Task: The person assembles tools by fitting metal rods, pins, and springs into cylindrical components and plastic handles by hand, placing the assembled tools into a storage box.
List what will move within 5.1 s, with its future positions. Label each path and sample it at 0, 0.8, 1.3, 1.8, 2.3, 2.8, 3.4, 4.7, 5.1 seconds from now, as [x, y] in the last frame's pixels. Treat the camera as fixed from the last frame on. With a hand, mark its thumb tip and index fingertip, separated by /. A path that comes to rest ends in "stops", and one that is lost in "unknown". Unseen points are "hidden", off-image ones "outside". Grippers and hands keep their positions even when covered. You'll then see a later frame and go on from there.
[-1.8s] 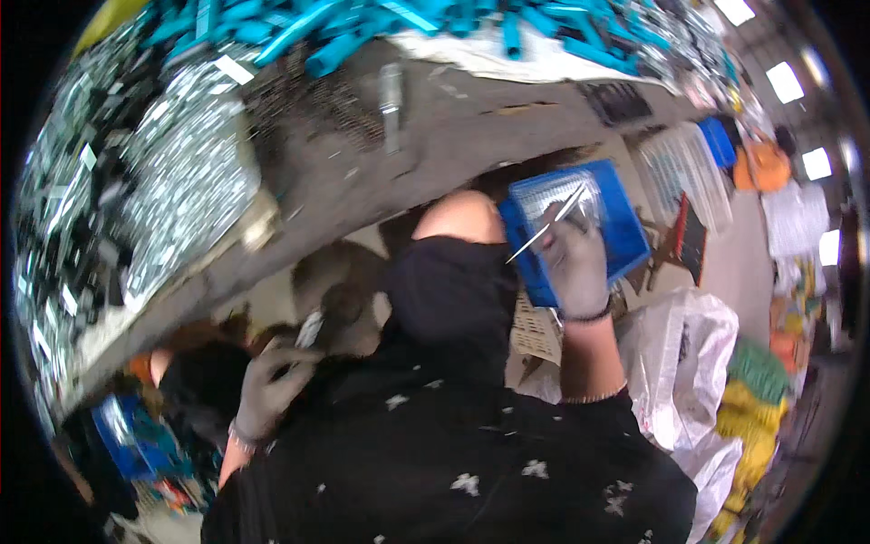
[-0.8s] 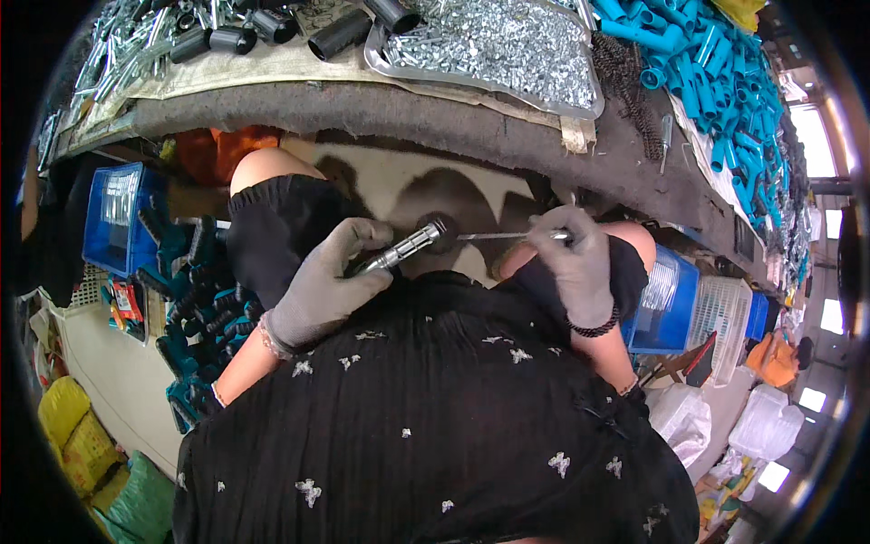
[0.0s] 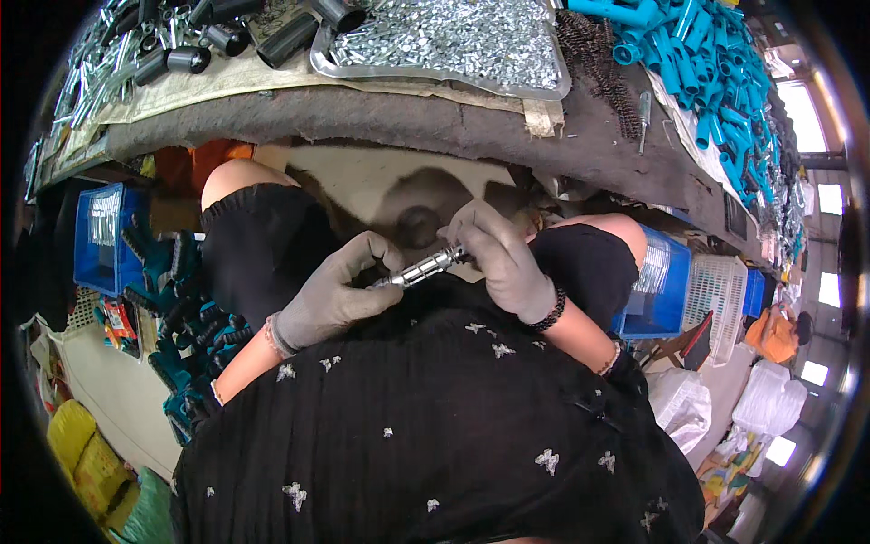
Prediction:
slotted metal cylinder: [420, 271] [394, 246] [375, 246] [378, 277] hidden hidden hidden hidden [332, 292]
thin metal rod: [455, 253] [422, 217] [409, 214] hidden hidden hidden hidden hidden hidden
teal plastic tube: hidden [607, 12] outside [468, 235] [408, 269] [370, 232] [355, 234] [367, 226] [363, 190]
small metal pin: hidden hidden hidden hidden hidden [450, 0] [364, 161] hidden hidden
left hand: [396, 295]/[396, 265] [370, 275]/[374, 253] [351, 256]/[353, 255] [352, 276]/[354, 274] [364, 257]/[373, 248] [361, 262]/[379, 240] [340, 262]/[362, 235] [356, 274]/[368, 223] [335, 218]/[356, 175]
right hand: [464, 228]/[457, 242] [631, 17]/[629, 1] outside [493, 219]/[484, 207] [416, 262]/[415, 250] outside [388, 146]/[378, 130] [391, 202]/[391, 163] [428, 49]/[431, 38]

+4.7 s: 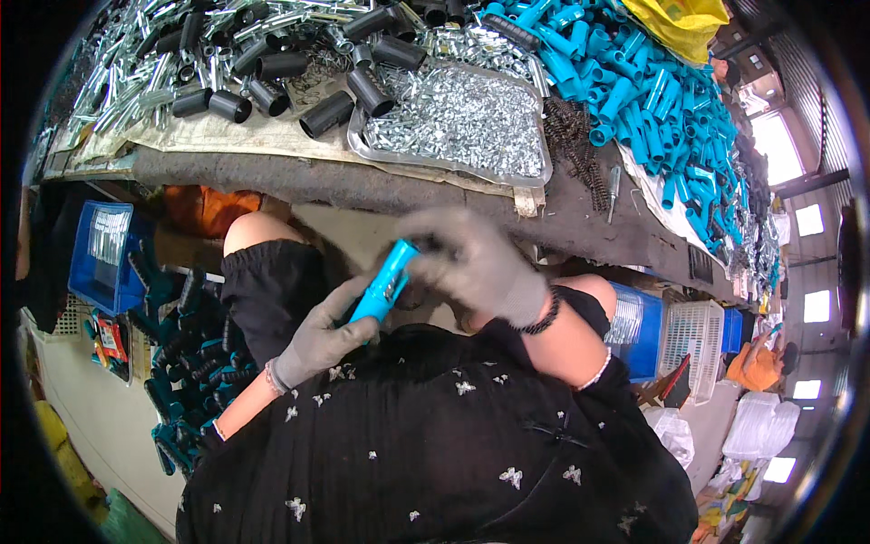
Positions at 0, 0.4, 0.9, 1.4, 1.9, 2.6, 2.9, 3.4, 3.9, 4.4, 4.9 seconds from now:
slotted metal cylinder: hidden [356, 337] [349, 331] [343, 335] [337, 341] [338, 356] [342, 356] [323, 298] [333, 341] hidden hidden
teal plastic tube: [383, 284] [388, 254] [375, 238] [376, 262] [345, 271] [348, 256] [355, 268] [283, 235] [320, 263] [364, 307] [427, 322]
black plastic sleeve: [370, 92] [370, 92] [370, 92] [370, 92] [370, 92] [370, 92] [370, 92] [370, 92] [380, 160] [397, 252] [410, 260]
left hand: [374, 324]/[382, 282] [368, 275]/[378, 240] [378, 278]/[376, 236] [368, 290]/[378, 267] [333, 265]/[362, 268] [312, 242]/[361, 282] [317, 243]/[370, 287] [264, 233]/[305, 229] [299, 262]/[340, 261] [349, 301]/[378, 298] [433, 299]/[451, 292]
right hand: [411, 265]/[410, 233] [442, 135]/[443, 125] [413, 247]/[415, 235] [376, 277]/[368, 276] [438, 137]/[434, 129] [361, 277]/[369, 261] [370, 274]/[364, 259] [310, 320]/[330, 347] [357, 75]/[387, 53] [415, 254]/[402, 218] [432, 262]/[465, 250]

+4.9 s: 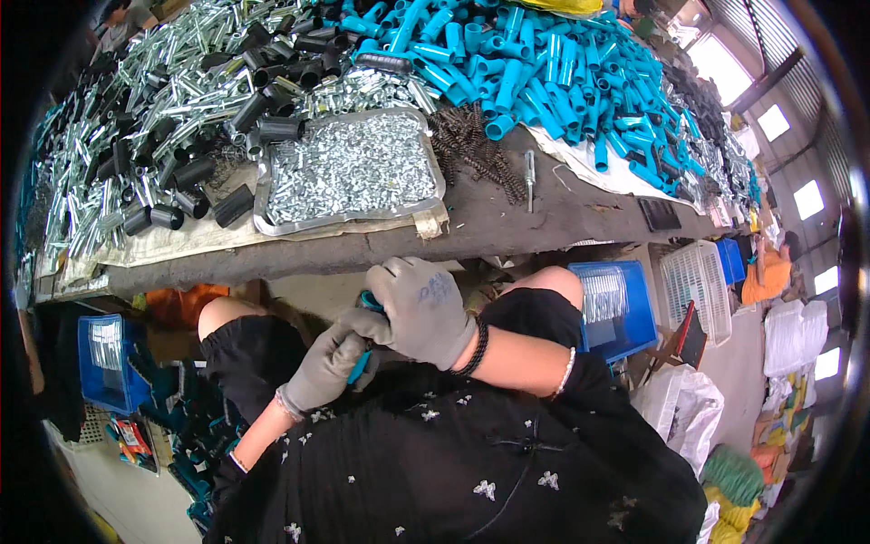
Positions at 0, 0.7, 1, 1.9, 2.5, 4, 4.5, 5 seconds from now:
teal plastic tube: [360, 362] [354, 318] [368, 337] [345, 315] [326, 377] [312, 384] [327, 371] [340, 382]
black plastic sleeve: [334, 311] [358, 313] [376, 331] [355, 309] [352, 358] [330, 367] [353, 355] [363, 370]
dark coil spring: hidden hidden [410, 300] [379, 287] [387, 347] hidden hidden hidden
teal pistol handle with black grip: [385, 63] [385, 63] [385, 63] [371, 32] [456, 322] [380, 321] [410, 308] [421, 328]
left hand: [352, 342]/[383, 328] [358, 330]/[361, 324] [382, 357]/[371, 323] [354, 327]/[346, 297] [361, 387]/[338, 344] [364, 394]/[355, 360] [353, 384]/[361, 354] [362, 397]/[366, 377]
right hand: [349, 308]/[380, 288] [465, 214]/[457, 210] [400, 313]/[401, 311] [381, 42]/[394, 29] [449, 333]/[441, 315] [472, 365]/[430, 355] [467, 301]/[428, 290] [440, 294]/[415, 278]

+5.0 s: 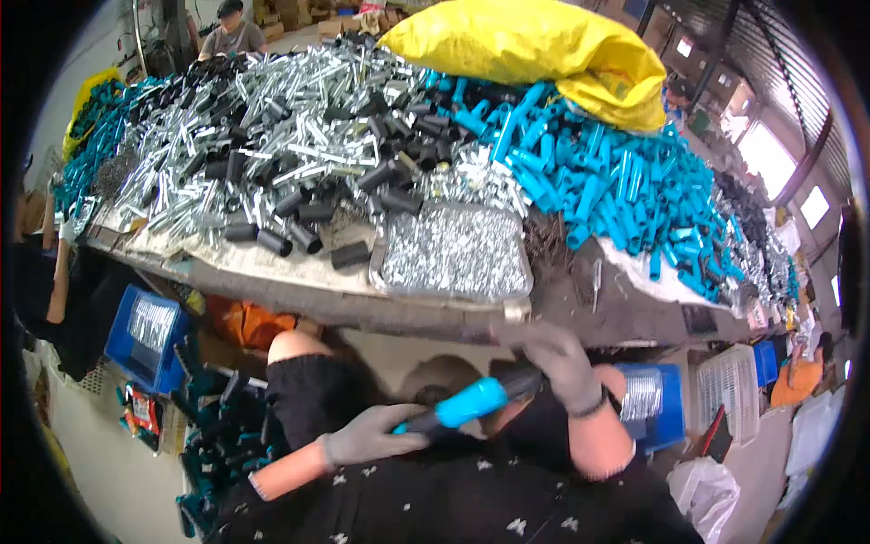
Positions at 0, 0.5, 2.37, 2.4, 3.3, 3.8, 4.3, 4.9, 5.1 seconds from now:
slotted metal cylinder: hidden [372, 431] [427, 419] [426, 421] [406, 413] [399, 412] [405, 420] [408, 422] [401, 417]
teal plastic tube: [402, 430] [331, 413] [374, 420] [375, 421] [355, 413] [349, 408] [357, 423] [360, 426] [354, 415]
black plastic sleeve: [424, 424] [290, 387] [332, 420] [333, 421] [312, 412] [309, 401] [313, 421] [314, 426] [313, 409]
teal pistol handle with black grip: [489, 394] [206, 342] [258, 420] [258, 421] [231, 405] [261, 401] [265, 426] [260, 430] [267, 410]
threaded metal nozzle: hidden [514, 192] [472, 416] [471, 418] [446, 411] [429, 414] [438, 418] [445, 417] [434, 423]
left hand: [422, 446]/[426, 431] [331, 418]/[351, 417] [394, 432]/[399, 406] [392, 430]/[397, 405] [370, 413]/[376, 399] [397, 410]/[405, 402] [412, 426]/[416, 425] [415, 429]/[416, 422] [402, 419]/[404, 407]
right hand: [520, 364]/[502, 349] [511, 173]/[509, 167] [462, 421]/[459, 411] [459, 425]/[458, 415] [440, 415]/[439, 399] [434, 422]/[439, 412] [435, 420]/[437, 411] [432, 427]/[432, 423] [428, 433]/[433, 413]

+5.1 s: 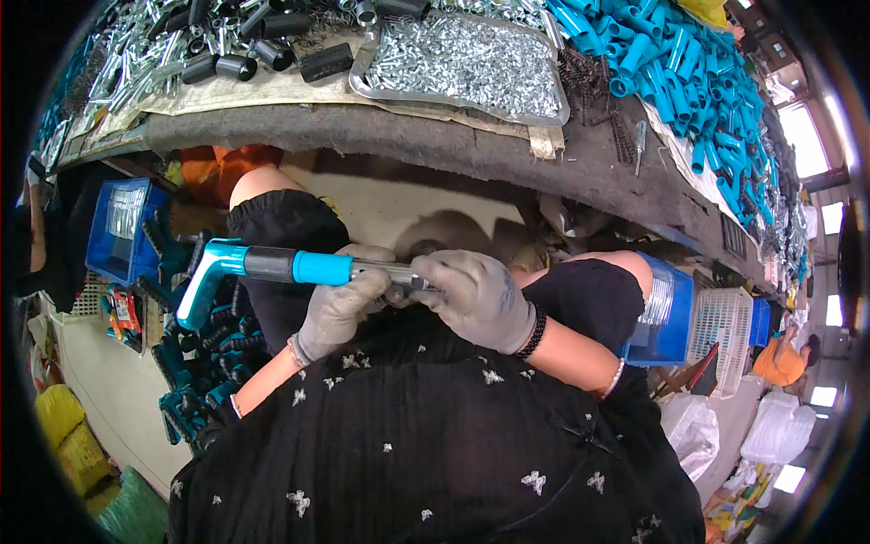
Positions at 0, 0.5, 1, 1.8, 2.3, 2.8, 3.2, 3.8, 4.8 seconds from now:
slotted metal cylinder: [382, 272] [386, 284] [372, 263] [370, 252] [373, 253] [378, 245] [382, 241] [372, 227] hidden
teal plastic tube: [321, 268] [326, 269] [305, 246] [307, 234] [309, 238] [313, 240] [324, 241] [318, 230] [383, 219]
black plastic sleeve: [269, 262] [266, 250] [236, 225] [245, 211] [245, 222] [245, 233] [246, 237] [246, 233] [339, 185]
teal pistol handle with black grip: [209, 268] [189, 243] [155, 216] [163, 202] [161, 216] [144, 246] [127, 253] [145, 257] [209, 129]
threaded metal nozzle: [424, 283] [419, 292] [426, 285] [399, 266] [410, 264] [412, 251] [413, 243] [404, 229] [430, 242]
left hand: [382, 275]/[389, 260] [392, 291]/[397, 274] [380, 272]/[384, 281] [370, 252]/[377, 277] [374, 258]/[380, 259] [377, 234]/[383, 245] [411, 260]/[401, 251] [387, 224]/[385, 216] [429, 263]/[426, 243]
right hand: [415, 297]/[424, 269] [401, 327]/[436, 292] [418, 251]/[419, 305] [407, 247]/[413, 301] [408, 255]/[415, 304] [407, 259]/[419, 232] [397, 256]/[408, 241] [405, 225]/[421, 210] [425, 261]/[434, 273]

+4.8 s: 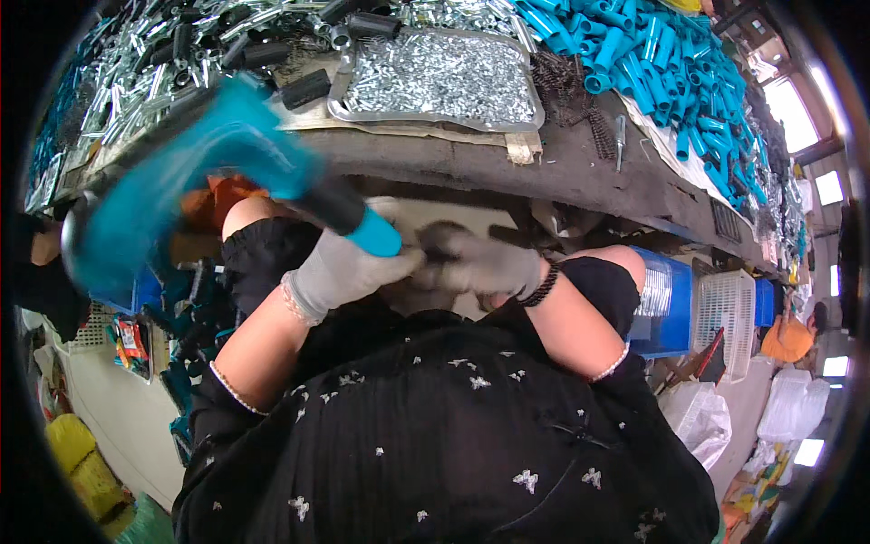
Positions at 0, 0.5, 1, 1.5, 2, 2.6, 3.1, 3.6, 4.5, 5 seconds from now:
teal plastic tube: [374, 234] [457, 255] [449, 252] [447, 252] hidden hidden hidden hidden hidden hidden
black plastic sleeve: [330, 204] [479, 253] [465, 247] [463, 247] hidden hidden hidden hidden hidden hidden
teal pistol handle with black grip: [204, 156] [527, 260] [504, 252] [502, 250] hidden hidden hidden hidden hidden hidden
left hand: [421, 274]/[417, 254] [382, 237]/[373, 213] [388, 232]/[373, 219] [390, 232]/[375, 222] [450, 267]/[445, 247] [568, 302]/[569, 281] [481, 278]/[487, 261] [524, 313]/[525, 297] [449, 256]/[446, 247] [451, 273]/[452, 264]
right hand: [417, 272]/[427, 283] [506, 250]/[503, 250] [484, 243]/[490, 249] [481, 242]/[491, 252] [446, 287]/[459, 273] [413, 274]/[427, 270] [426, 266]/[430, 266] [433, 271]/[440, 266] [450, 267]/[461, 264] [443, 267]/[455, 264]

